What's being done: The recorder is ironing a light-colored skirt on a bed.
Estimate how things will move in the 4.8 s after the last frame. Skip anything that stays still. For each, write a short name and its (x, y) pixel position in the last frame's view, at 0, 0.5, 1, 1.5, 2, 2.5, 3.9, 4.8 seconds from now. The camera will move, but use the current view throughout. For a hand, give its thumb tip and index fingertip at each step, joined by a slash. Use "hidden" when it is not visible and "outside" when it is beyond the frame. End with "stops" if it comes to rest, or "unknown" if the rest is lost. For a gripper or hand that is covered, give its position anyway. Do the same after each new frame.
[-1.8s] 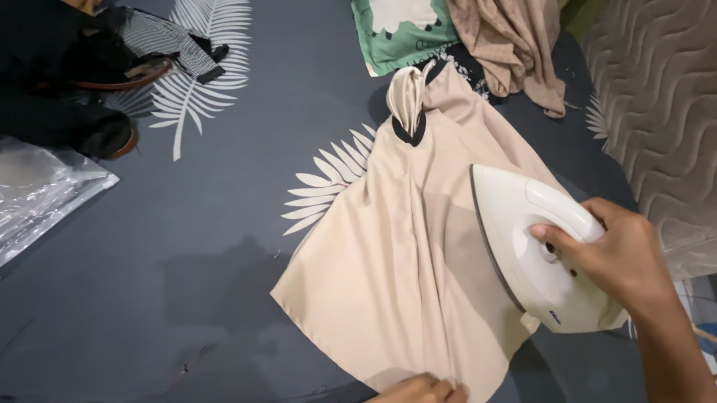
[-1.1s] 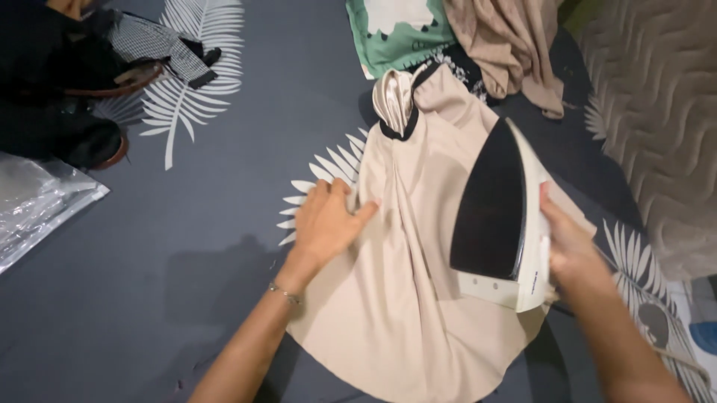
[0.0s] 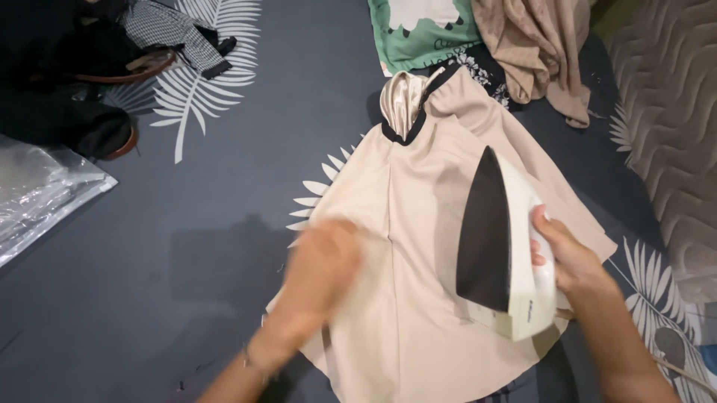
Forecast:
white electric iron: (506, 246) (477, 334) (443, 318) (453, 291) (409, 262) (413, 242) outside outside
beige skirt with black waistband: (431, 235) (444, 227) (448, 224) (447, 213) (446, 214) (449, 217) (431, 246) (424, 233)
left hand: (349, 245)/(345, 237) (345, 287)/(331, 271) (330, 256)/(319, 267) (338, 242)/(322, 246) (353, 181)/(340, 185) (349, 182)/(336, 188) (368, 195)/(376, 184) (401, 144)/(388, 139)
right hand: (541, 206)/(525, 230) (475, 293)/(465, 258) (433, 272)/(436, 231) (446, 241)/(456, 212) (404, 224)/(412, 184) (412, 200)/(419, 166) outside (673, 356)/(709, 358)

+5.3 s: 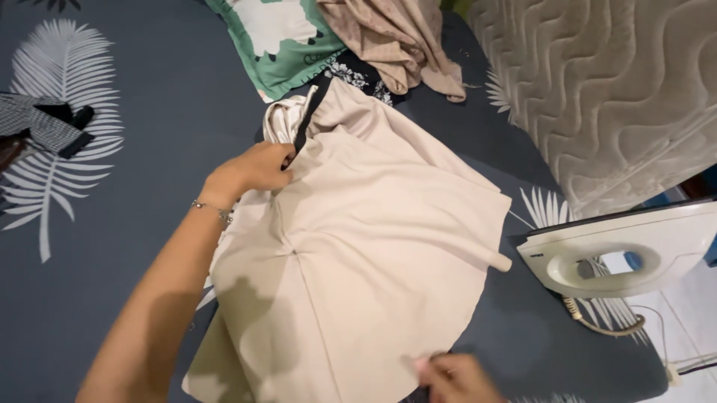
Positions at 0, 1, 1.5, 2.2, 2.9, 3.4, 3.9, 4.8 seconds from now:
beige skirt with black waistband: (350, 241) (348, 253) (351, 254) (345, 268) (345, 278) (244, 82) (227, 198) (223, 213)
left hand: (288, 173)/(287, 165) (223, 238)/(233, 247) (231, 251)/(241, 251) (268, 293)/(257, 293) (277, 325)/(246, 332) (86, 124)/(103, 117) (218, 276)/(195, 269) (220, 277)/(214, 273)
right hand: (431, 363)/(432, 375) (455, 271)/(479, 255) (494, 262)/(493, 269) (375, 305)/(364, 281) (483, 293)/(510, 286) outside (475, 196)/(473, 193) (441, 178)/(444, 182)

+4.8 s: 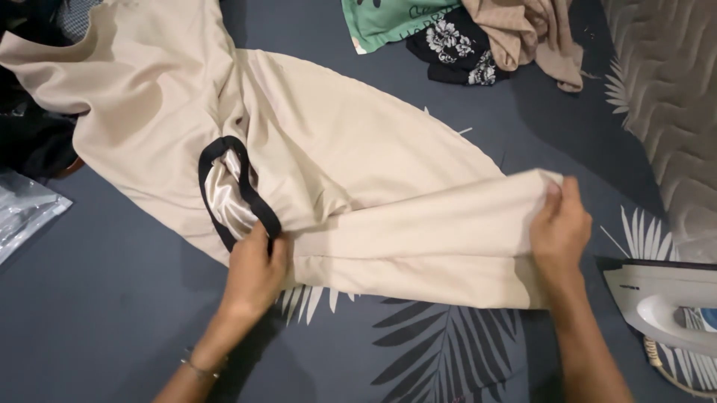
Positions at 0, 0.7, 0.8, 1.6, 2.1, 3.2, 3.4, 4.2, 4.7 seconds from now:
white electric iron: (674, 307) (674, 307) (674, 307) (674, 307) (674, 307) (698, 270) (702, 264) (400, 243) (421, 236)
beige skirt with black waistband: (297, 168) (305, 159) (306, 158) (305, 153) (300, 153) (301, 160) (301, 158) (304, 159) (311, 160)
left hand: (281, 234)/(276, 228) (296, 217)/(288, 207) (291, 218)/(283, 198) (341, 248)/(342, 235) (357, 245)/(366, 216) (285, 248)/(280, 230) (278, 230)/(259, 209) (274, 219)/(266, 215) (272, 224)/(269, 216)
right hand: (550, 184)/(551, 189) (391, 278)/(379, 247) (366, 288)/(350, 248) (401, 256)/(386, 226) (439, 229)/(433, 195) unknown

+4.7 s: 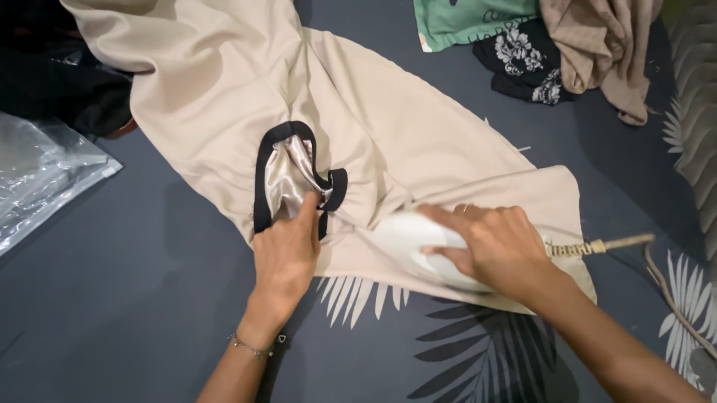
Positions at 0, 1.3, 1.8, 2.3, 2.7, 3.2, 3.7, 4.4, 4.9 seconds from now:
white electric iron: (459, 250) (442, 254) (449, 255) (464, 245) (470, 247) (508, 243) (528, 264) (590, 272) (576, 264)
beige skirt with black waistband: (356, 154) (352, 153) (349, 152) (348, 151) (348, 151) (342, 151) (342, 150) (338, 151) (329, 150)
left hand: (316, 213)/(313, 205) (307, 212)/(303, 202) (302, 210)/(298, 199) (300, 209)/(296, 195) (303, 209)/(302, 194) (300, 203)/(297, 189) (299, 203)/(292, 195) (431, 212)/(428, 185) (428, 192)/(420, 191)
right hand: (428, 256)/(415, 203) (398, 255)/(389, 202) (406, 258)/(398, 203) (418, 253)/(406, 202) (424, 260)/(405, 211) (460, 250)/(456, 197) (466, 281)/(451, 230) (557, 283)/(565, 234) (527, 274)/(531, 232)

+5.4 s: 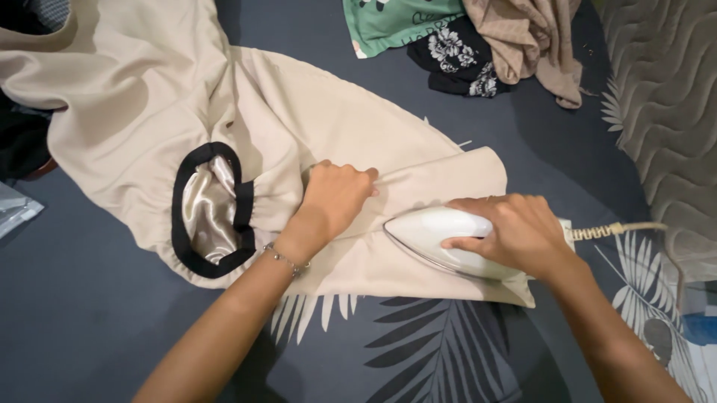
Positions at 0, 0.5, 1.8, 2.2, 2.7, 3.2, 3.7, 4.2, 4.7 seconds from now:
white electric iron: (475, 240) (474, 236) (475, 245) (470, 229) (527, 230) (479, 235) (456, 230) (423, 241) (399, 256)
left hand: (371, 189)/(363, 189) (371, 189)/(370, 181) (308, 259)/(294, 215) (302, 265)/(280, 206) (273, 251)/(271, 212) (259, 240)/(239, 239) (264, 244)/(243, 240) (257, 239)/(243, 237) (248, 232)/(244, 231)
right hand: (443, 248)/(452, 203) (445, 251)/(444, 204) (444, 259)/(444, 210) (440, 245)/(429, 195) (493, 223)/(508, 189) (445, 240)/(449, 199) (428, 234)/(435, 194) (393, 256)/(388, 211) (372, 272)/(361, 219)

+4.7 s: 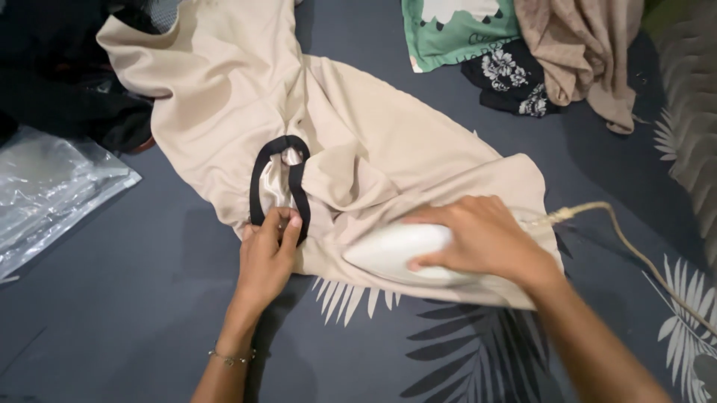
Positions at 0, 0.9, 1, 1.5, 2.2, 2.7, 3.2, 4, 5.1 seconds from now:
white electric iron: (439, 251) outside outside outside (696, 299) stops
beige skirt with black waistband: (339, 162) (350, 165) (355, 165) (345, 163) (345, 177) (333, 147) (403, 137) (561, 2) (586, 13)
left hand: (299, 218)/(294, 217) (366, 190)/(354, 133) (369, 203)/(352, 141) (322, 228)/(296, 158) (368, 298)/(388, 256) (368, 211)/(389, 170) (370, 118)/(368, 100) outside outside
right hand: (412, 264)/(404, 215) (713, 318)/outside (701, 323)/outside (708, 330)/outside (420, 333)/(387, 306) (400, 255)/(388, 229) (611, 91)/(625, 60) outside outside

